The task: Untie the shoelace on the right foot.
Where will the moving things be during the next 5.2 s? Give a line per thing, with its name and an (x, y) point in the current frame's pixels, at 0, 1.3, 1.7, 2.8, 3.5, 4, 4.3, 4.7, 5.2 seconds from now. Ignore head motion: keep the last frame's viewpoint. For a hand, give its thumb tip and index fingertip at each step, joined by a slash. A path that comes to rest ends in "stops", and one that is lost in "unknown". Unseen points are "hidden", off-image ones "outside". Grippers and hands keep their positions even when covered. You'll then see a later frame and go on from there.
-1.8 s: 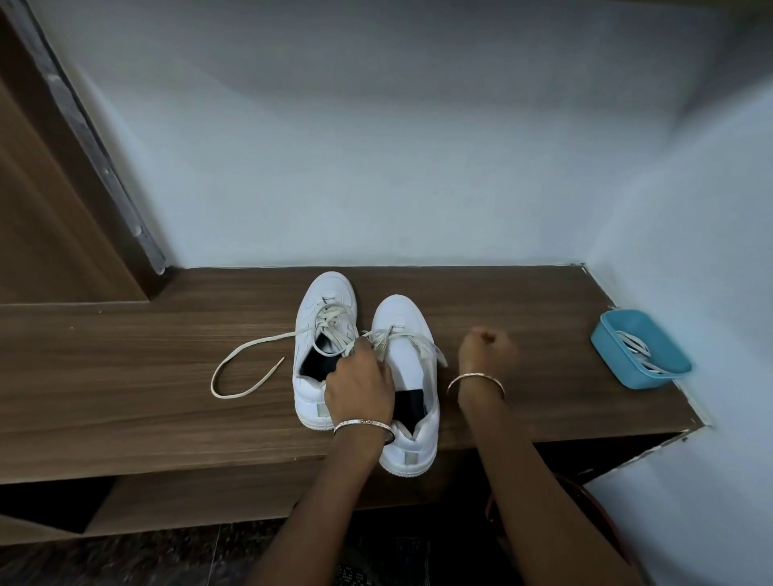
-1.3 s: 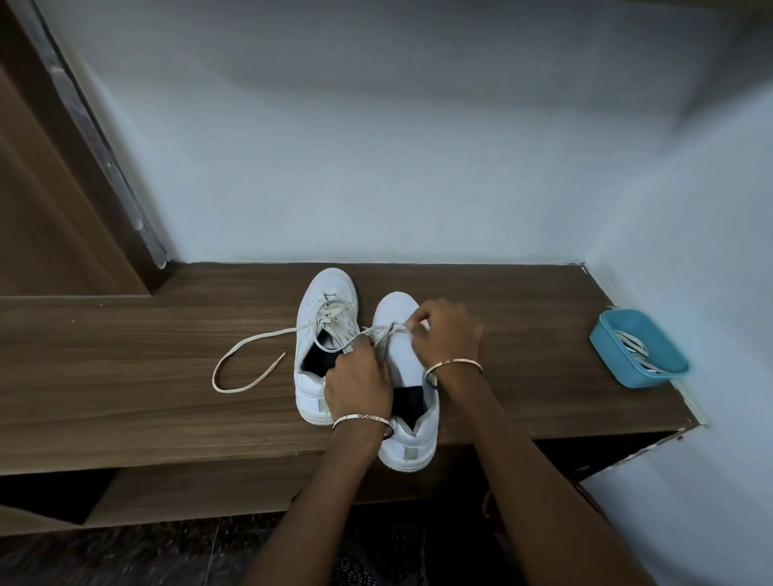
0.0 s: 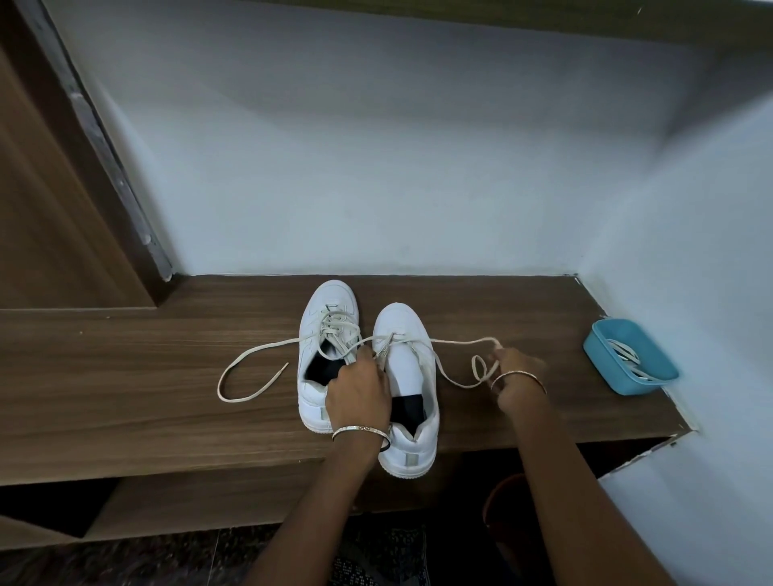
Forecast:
off-white shoelace: (453, 347) (391, 333) (390, 340) (386, 340) (376, 316) (367, 292) (367, 362) (379, 348) (364, 316)
left hand: (375, 364)/(368, 356) (362, 304)/(369, 309) (379, 315)/(366, 308) (395, 336)/(378, 314) (361, 291)/(371, 309) (326, 211)/(341, 232) (394, 303)/(381, 294) (374, 324)/(368, 330) (338, 255)/(345, 281)
right hand: (491, 352)/(488, 354) (420, 358)/(422, 351) (418, 359)/(420, 352) (418, 362)/(420, 354) stops

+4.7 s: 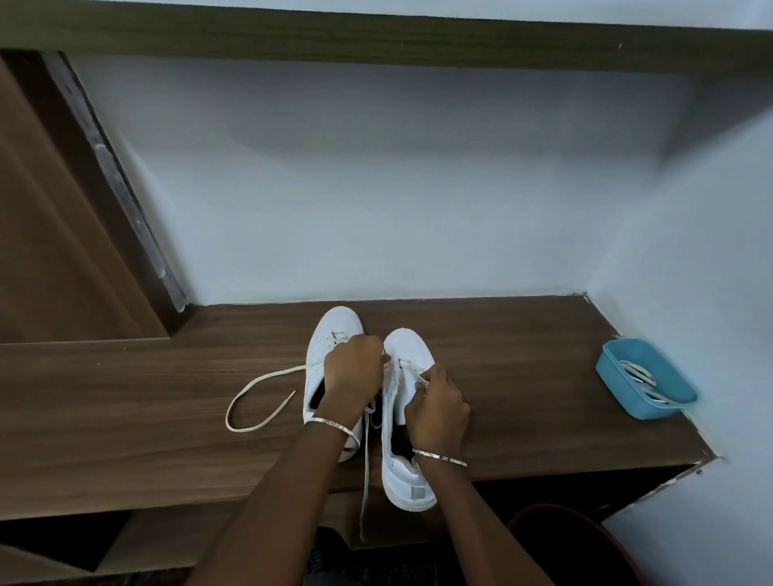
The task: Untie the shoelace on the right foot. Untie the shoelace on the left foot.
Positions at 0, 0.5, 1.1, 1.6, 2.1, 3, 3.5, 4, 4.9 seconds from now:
off-white shoelace: (384, 375) (366, 345) (361, 341) (453, 368) (506, 430) (627, 521) outside outside hidden
left hand: (378, 351)/(373, 357) (339, 285)/(346, 311) (349, 261)/(347, 293) (463, 402)/(460, 411) (518, 402)/(545, 445) (632, 545)/(623, 532) (576, 526)/(576, 522) (485, 462)/(496, 463) (320, 358)/(322, 351)
right hand: (423, 389)/(425, 379) (419, 391)/(423, 382) (400, 367)/(394, 386) (477, 295)/(457, 320) (539, 397)/(482, 404) (656, 526)/(657, 536) (631, 531)/(632, 538) (538, 448)/(525, 443) (349, 362)/(341, 352)

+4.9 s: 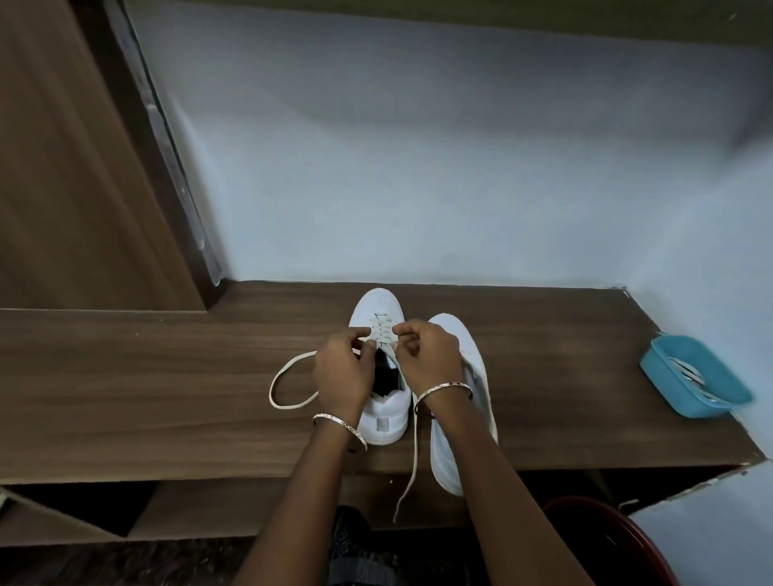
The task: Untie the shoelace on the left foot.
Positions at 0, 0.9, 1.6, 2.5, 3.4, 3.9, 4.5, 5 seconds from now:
left hand: (370, 338)/(371, 332) (396, 350)/(388, 351) (276, 335)/(281, 346) (381, 339)/(377, 329) (316, 314)/(315, 327) (375, 339)/(376, 345) (304, 328)/(304, 328) (389, 356)/(391, 341)
right hand: (402, 344)/(393, 333) (399, 352)/(395, 344) (464, 315)/(456, 320) (417, 329)/(419, 325) (400, 370)/(406, 345) (397, 370)/(400, 347) (396, 359)/(403, 361) (402, 355)/(402, 360)

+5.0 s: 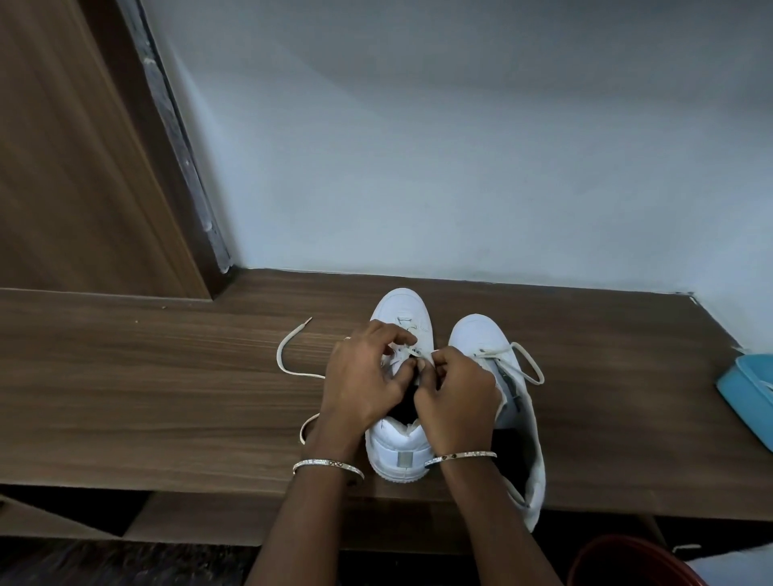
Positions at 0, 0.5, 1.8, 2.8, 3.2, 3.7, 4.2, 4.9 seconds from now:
off-white shoelace: (406, 350) (406, 342) (407, 353) (404, 352) (359, 367) (395, 348) (393, 345) (385, 351)
left hand: (412, 362)/(414, 344) (403, 337)/(396, 339) (405, 358)/(407, 352) (412, 358)/(411, 355) (320, 332)/(310, 328) (404, 367)/(387, 361) (378, 364)/(368, 373) (376, 363)/(368, 372)
right hand: (427, 361)/(427, 367) (426, 363)/(433, 359) (433, 363)/(437, 362) (432, 361)/(436, 361) (437, 362)/(439, 361) (413, 365)/(398, 342) (415, 343)/(417, 346) (392, 353)/(397, 354)

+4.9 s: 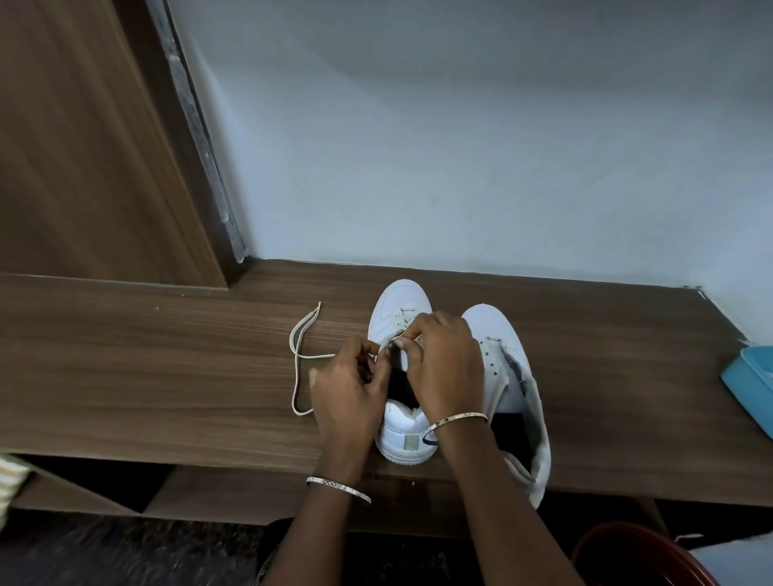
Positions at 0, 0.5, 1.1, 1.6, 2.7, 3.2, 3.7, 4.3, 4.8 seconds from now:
off-white shoelace: (396, 337) (414, 332) (409, 330) (406, 332) (400, 335) (424, 335) (412, 333) (386, 320) (405, 324)
left hand: (387, 347)/(380, 355) (385, 352)/(377, 361) (383, 348)/(374, 359) (381, 348)/(376, 358) (387, 347)/(382, 359) (395, 345)/(385, 333) (403, 333)/(408, 323) (338, 307)/(345, 297) (414, 329)/(416, 317)
right hand: (403, 339)/(408, 340) (469, 324)/(463, 314) (434, 319)/(441, 332) (410, 337)/(408, 324) (406, 336)/(406, 336) (494, 314)/(493, 297) (420, 344)/(431, 341) (440, 336)/(444, 341) (438, 337)/(443, 341)

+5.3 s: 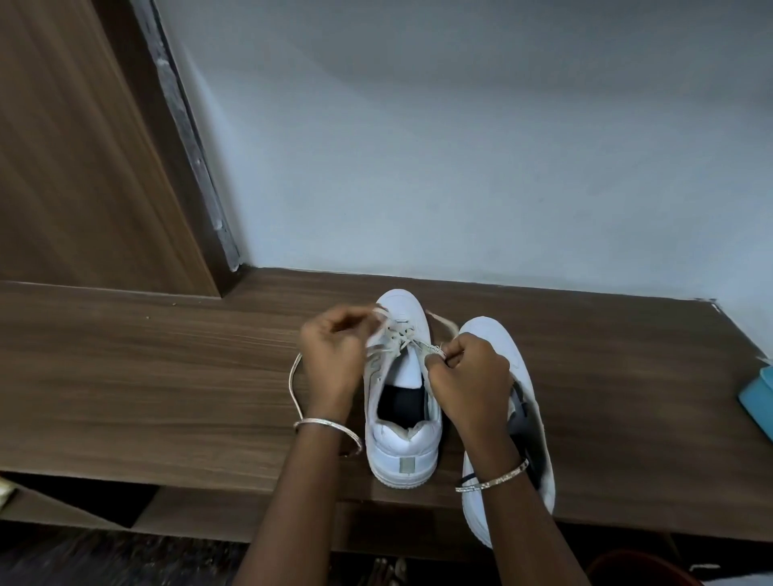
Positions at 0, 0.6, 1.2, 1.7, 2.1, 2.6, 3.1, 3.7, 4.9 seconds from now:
off-white shoelace: (389, 335) (399, 347) (344, 353) (398, 344) (394, 341) (409, 341) (401, 341) (393, 340) (423, 337)
left hand: (379, 316)/(379, 312) (415, 351)/(410, 343) (284, 327)/(280, 332) (397, 353)/(378, 362) (383, 355)/(368, 365) stops
right hand: (438, 357)/(440, 360) (436, 355)/(439, 356) (441, 359)/(441, 362) (411, 357)/(405, 333) (415, 330)/(420, 337) (479, 337)/(464, 318) (429, 324)/(430, 332) (418, 329)/(414, 336) (478, 313)/(481, 320)

